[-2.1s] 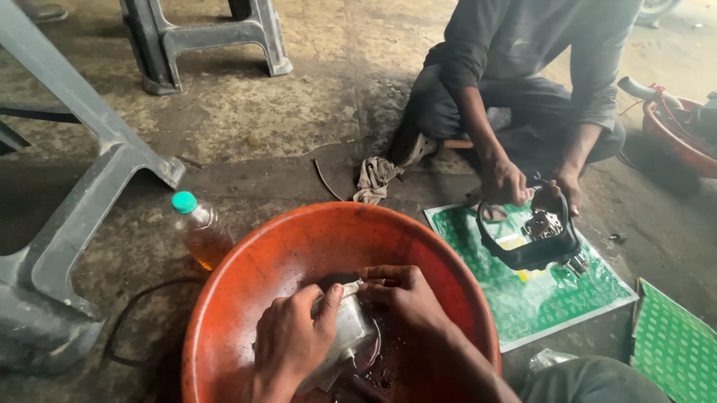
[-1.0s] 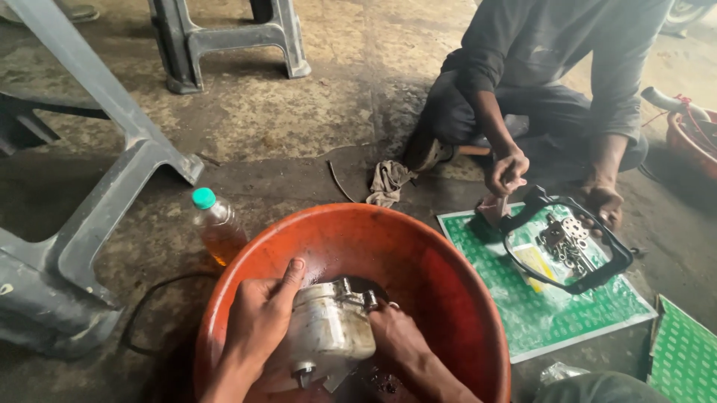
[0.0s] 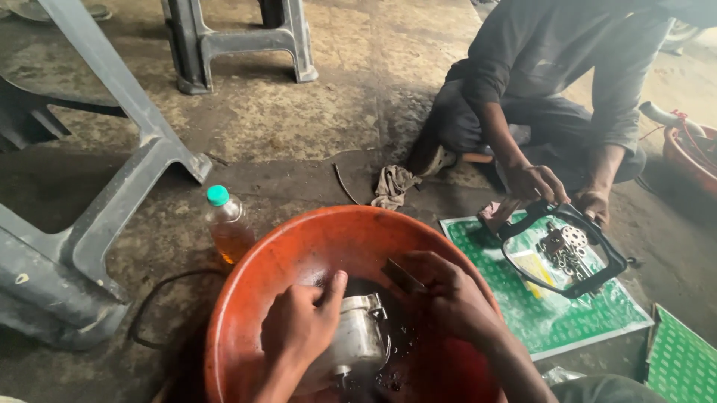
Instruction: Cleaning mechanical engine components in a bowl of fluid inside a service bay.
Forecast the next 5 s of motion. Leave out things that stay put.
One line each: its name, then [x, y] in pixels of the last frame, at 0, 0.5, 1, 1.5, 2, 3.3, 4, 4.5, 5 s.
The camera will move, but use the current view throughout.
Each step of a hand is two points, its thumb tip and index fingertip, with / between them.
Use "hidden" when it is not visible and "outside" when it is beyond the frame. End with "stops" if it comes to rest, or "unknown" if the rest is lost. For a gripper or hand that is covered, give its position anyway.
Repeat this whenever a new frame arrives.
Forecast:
silver metal engine cover: [350, 336] [365, 333] [366, 332] stops
flat steel scraper blade: [403, 276] [402, 293] [438, 279] [435, 280] [436, 281] [425, 278] [428, 275] [428, 275] [434, 274]
left hand: [344, 277]/[321, 324] [365, 277]/[347, 308] stops
right hand: [416, 297]/[405, 265] [411, 288]/[406, 279] [439, 271]/[431, 267] [404, 289]/[401, 299] [405, 290]/[398, 299] [393, 289]/[389, 303] [401, 283]/[397, 291] [401, 285]/[399, 289] [405, 282]/[404, 289]

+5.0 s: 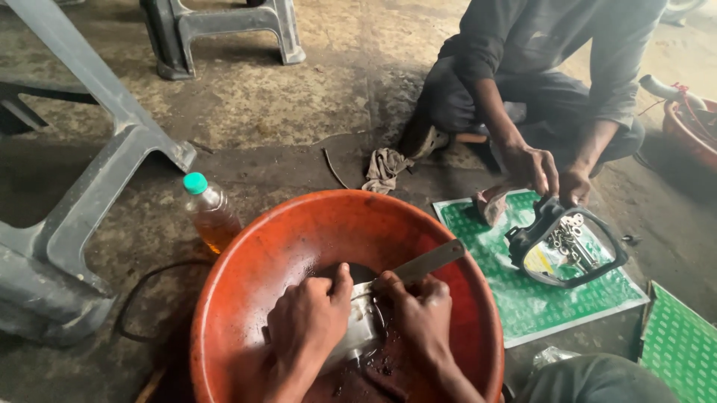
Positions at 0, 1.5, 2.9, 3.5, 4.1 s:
silver metal engine cover: [354, 325] [348, 326] [352, 353] [345, 320] [344, 326]
flat steel scraper blade: [420, 265] [414, 273] [407, 269] [405, 266] [398, 265]
left hand: [345, 268]/[334, 299] [339, 270]/[327, 302] [343, 280]/[329, 335] [319, 278]/[313, 331] [319, 281]/[305, 333]
right hand: [390, 274]/[390, 281] [377, 295]/[376, 295] [371, 293]/[369, 301] [377, 283]/[372, 287] [371, 285]/[367, 287]

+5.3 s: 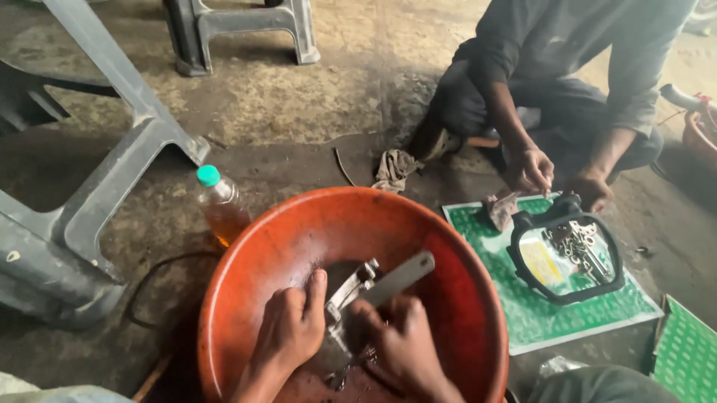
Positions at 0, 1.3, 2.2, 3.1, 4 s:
flat steel scraper blade: [394, 282] [409, 289] [391, 282] [390, 261] [395, 282]
left hand: [321, 273]/[309, 318] [313, 280]/[317, 326] [318, 296]/[319, 333] [316, 294]/[326, 337] [320, 300]/[318, 322]
right hand: [358, 308]/[364, 318] [374, 298]/[366, 304] [376, 309]/[368, 296] [362, 281]/[363, 288] [381, 313]/[372, 306]

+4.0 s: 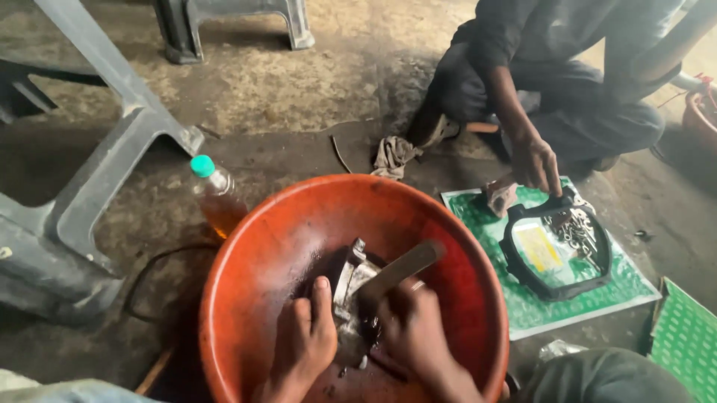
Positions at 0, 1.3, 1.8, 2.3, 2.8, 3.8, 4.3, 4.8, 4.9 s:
flat steel scraper blade: [400, 270] [420, 269] [418, 286] [420, 285] [401, 294] [397, 310] [388, 239] [405, 271] [401, 288]
left hand: [323, 287]/[322, 309] [319, 276]/[320, 319] [318, 274]/[321, 318] [318, 275]/[319, 318] [316, 268]/[318, 314] [318, 268]/[320, 313] [321, 272]/[320, 322] stops
right hand: [386, 300]/[377, 293] [388, 288]/[385, 292] [391, 312]/[384, 309] [387, 303]/[384, 308] [369, 319]/[366, 321] [364, 331]/[359, 327] [362, 259]/[360, 258] [365, 277]/[364, 278] [356, 293]/[362, 294]

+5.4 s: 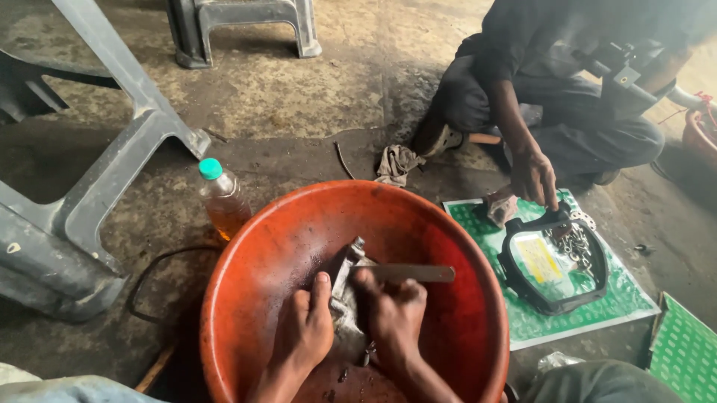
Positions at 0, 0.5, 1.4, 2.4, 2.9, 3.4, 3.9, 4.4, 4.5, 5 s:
silver metal engine cover: [347, 305] [355, 293] [356, 293] [352, 293] [352, 288] [337, 306] [333, 302] [332, 307] [331, 303] [341, 305]
flat steel scraper blade: [403, 273] [399, 315] [401, 303] [398, 286] [394, 309] [419, 265] [376, 278] [362, 267] [360, 264] [365, 239]
left hand: [322, 274]/[326, 319] [325, 275]/[328, 320] [325, 276]/[324, 321] [325, 276]/[329, 314] [323, 274]/[326, 315] [287, 252]/[287, 299] [310, 252]/[306, 297] [318, 252]/[314, 296] [313, 251]/[316, 301] [317, 253]/[317, 292]
right hand: [358, 272]/[365, 281] [351, 307]/[360, 303] [359, 303]/[363, 304] [354, 294]/[363, 295] [350, 303]/[359, 312] [389, 279]/[384, 287] [351, 298]/[346, 298] [345, 295]/[352, 300] [345, 296]/[358, 308] [354, 270]/[361, 283]

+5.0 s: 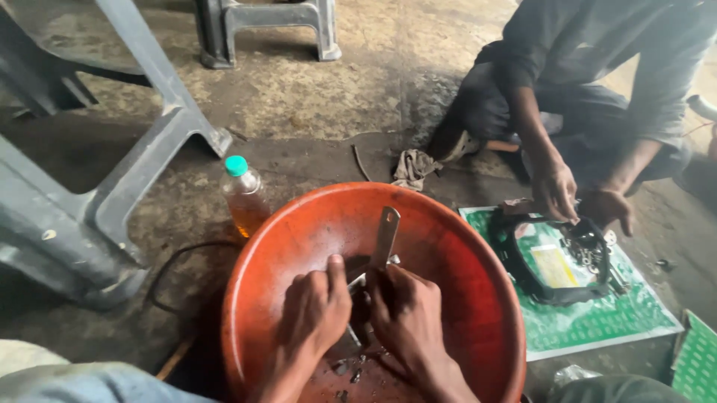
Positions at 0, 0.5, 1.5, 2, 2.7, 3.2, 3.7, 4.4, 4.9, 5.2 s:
silver metal engine cover: [356, 308] [351, 310] [353, 300] [347, 295] [344, 295] [347, 292] [353, 283] [352, 290] [361, 298] [352, 297]
flat steel scraper blade: [383, 243] [383, 256] [439, 251] [419, 268] [395, 275] [395, 288] [391, 284] [396, 287] [428, 255] [397, 275]
left hand: [335, 256]/[333, 295] [327, 256]/[330, 306] [312, 249]/[315, 288] [313, 241]/[317, 285] [317, 243]/[321, 289] [317, 245]/[318, 284] [315, 245]/[306, 268] [319, 252]/[321, 292] [323, 251]/[323, 292] [325, 250]/[324, 292]
right hand: [372, 274]/[378, 286] [374, 286]/[371, 283] [407, 272]/[406, 264] [386, 278]/[380, 287] [364, 279]/[359, 285] [359, 284]/[360, 282] [359, 279]/[371, 275] [367, 287]/[367, 281] [390, 262]/[387, 256] [362, 286]/[364, 284]

